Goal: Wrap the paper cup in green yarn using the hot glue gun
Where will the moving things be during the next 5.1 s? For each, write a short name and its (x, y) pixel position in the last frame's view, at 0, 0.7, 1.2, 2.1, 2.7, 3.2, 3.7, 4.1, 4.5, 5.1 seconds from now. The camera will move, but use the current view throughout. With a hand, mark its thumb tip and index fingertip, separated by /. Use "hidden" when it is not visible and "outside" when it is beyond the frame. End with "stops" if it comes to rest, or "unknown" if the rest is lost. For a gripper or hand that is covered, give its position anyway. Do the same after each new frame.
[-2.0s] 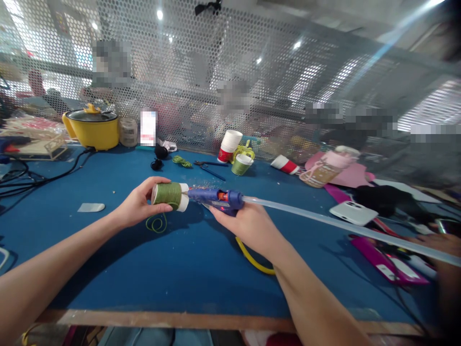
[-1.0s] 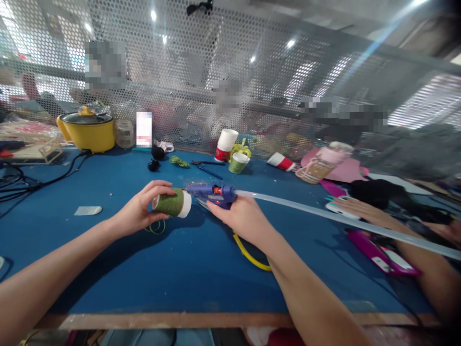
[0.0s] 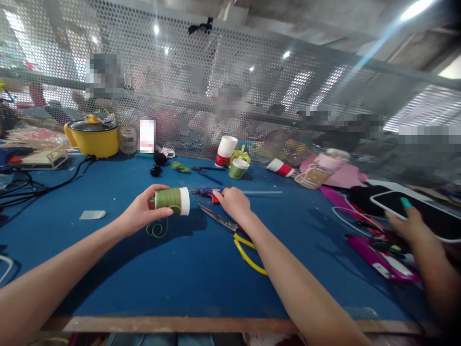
paper cup wrapped in green yarn: (172, 201) (173, 196) (167, 197) (180, 221) (181, 223) (182, 224) (179, 220) (177, 220) (175, 219) (165, 202)
green yarn strand: (158, 228) (165, 226) (181, 222) (194, 207) (192, 210) (194, 210) (188, 211) (185, 212) (185, 213) (190, 225)
left hand: (173, 209)/(170, 191) (168, 198)/(167, 187) (167, 198)/(163, 183) (179, 212)/(178, 209) (178, 222)/(179, 208) (177, 229)/(181, 207) (184, 227)/(181, 203) (184, 225)/(182, 208) (180, 225)/(180, 208) (167, 208)/(167, 191)
right hand: (215, 189)/(220, 200) (167, 225)/(168, 229) (194, 208)/(192, 213) (197, 201)/(194, 206) (196, 206)/(194, 213) (195, 208)/(198, 212) (192, 209)/(193, 214) (189, 212)/(189, 217) (187, 211)/(188, 215) (219, 196)/(218, 204)

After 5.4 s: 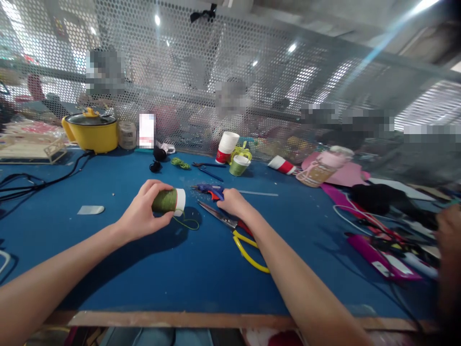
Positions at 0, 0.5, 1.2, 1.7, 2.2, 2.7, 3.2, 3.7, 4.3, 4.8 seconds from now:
blue hot glue gun: (212, 191) (219, 183) (207, 201) (204, 206) (207, 201) (209, 199) (210, 198) (208, 201) (205, 206) (205, 204)
right hand: (218, 202)/(221, 201) (219, 190)/(221, 193) (204, 211)/(206, 214) (203, 212)/(207, 216) (207, 208)/(210, 213) (207, 205)/(210, 211) (208, 205)/(211, 210) (207, 208)/(210, 215) (206, 213)/(208, 218) (206, 212)/(210, 219)

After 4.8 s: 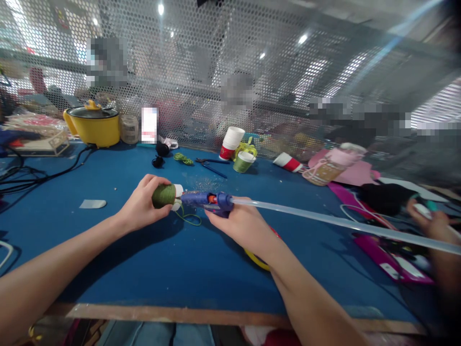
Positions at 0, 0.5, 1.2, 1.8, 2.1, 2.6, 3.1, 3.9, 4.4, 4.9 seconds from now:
paper cup wrapped in green yarn: (167, 196) (172, 201) (171, 200) (170, 199) (174, 206) (178, 212) (180, 215) (181, 218) stops
blue hot glue gun: (210, 201) (215, 193) (216, 183) stops
green yarn strand: (190, 219) (190, 219) (189, 220) (187, 215) (189, 207) (189, 204) (191, 203) stops
left hand: (169, 204)/(171, 186) (172, 209)/(178, 191) (172, 207)/(175, 188) (171, 206)/(173, 187) (175, 214)/(179, 194) (180, 223)/(183, 201) (180, 228)/(187, 204) (182, 231)/(186, 206) (182, 232)/(190, 208) (182, 232)/(190, 210)
right hand: (210, 209)/(214, 216) (211, 202)/(217, 211) (217, 185)/(220, 194) (187, 216)/(191, 220) (195, 201)/(195, 208) (191, 200)/(194, 206) (192, 198)/(196, 204) stops

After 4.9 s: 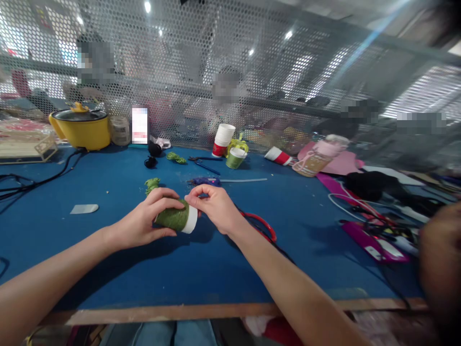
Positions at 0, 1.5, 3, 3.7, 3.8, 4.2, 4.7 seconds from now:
paper cup wrapped in green yarn: (177, 217) (173, 216) (164, 201) (160, 195) (161, 196) (165, 200) (163, 201)
green yarn strand: (186, 201) (178, 204) (176, 208) (181, 215) (184, 216) stops
left hand: (176, 230)/(183, 208) (180, 221)/(177, 202) (168, 203)/(166, 192) (164, 202)/(161, 185) (164, 203)/(161, 185) (165, 209)/(167, 189) (166, 208)/(165, 189)
right hand: (183, 197)/(191, 201) (180, 200)/(188, 207) (175, 205)/(180, 212) (191, 209)/(195, 220) (207, 188)/(208, 197) (214, 194)/(215, 190) (211, 181)/(214, 186)

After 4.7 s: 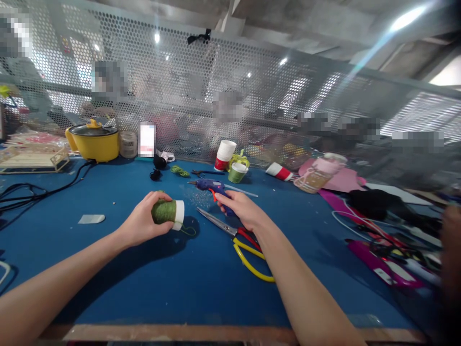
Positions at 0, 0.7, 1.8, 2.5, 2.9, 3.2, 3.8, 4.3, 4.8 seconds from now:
blue hot glue gun: (215, 189) (207, 203) (201, 210) (202, 209) (206, 204) (208, 203) (209, 203) (206, 206) (203, 208)
right hand: (214, 195)/(216, 201) (205, 214)/(206, 217) (204, 220)/(208, 228) (205, 218)/(212, 229) (206, 213)/(210, 224) (207, 212)/(210, 222) (209, 212)/(212, 221) (207, 214)/(211, 225) (206, 218)/(214, 230)

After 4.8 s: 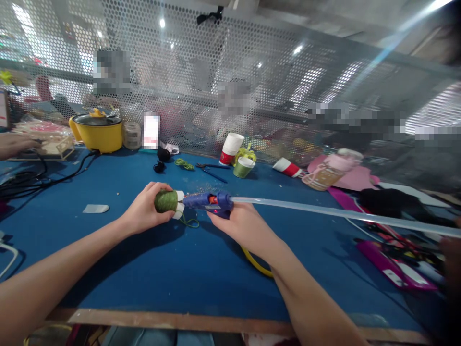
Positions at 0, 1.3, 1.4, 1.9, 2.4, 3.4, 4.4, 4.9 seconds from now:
blue hot glue gun: (211, 202) (208, 206) (208, 206) (211, 203) (215, 199) (215, 194) (215, 192) (218, 194)
left hand: (171, 210)/(171, 192) (170, 208)/(170, 191) (170, 208)/(170, 191) (171, 208)/(171, 191) (171, 212)/(175, 194) (172, 217)/(182, 201) (176, 203)/(171, 189) (177, 204)/(173, 190)
right hand: (211, 212)/(219, 224) (211, 216)/(216, 225) (211, 216)/(216, 226) (210, 212)/(216, 223) (213, 207)/(219, 218) (213, 204)/(219, 212) (219, 189)/(222, 198) (189, 214)/(192, 219)

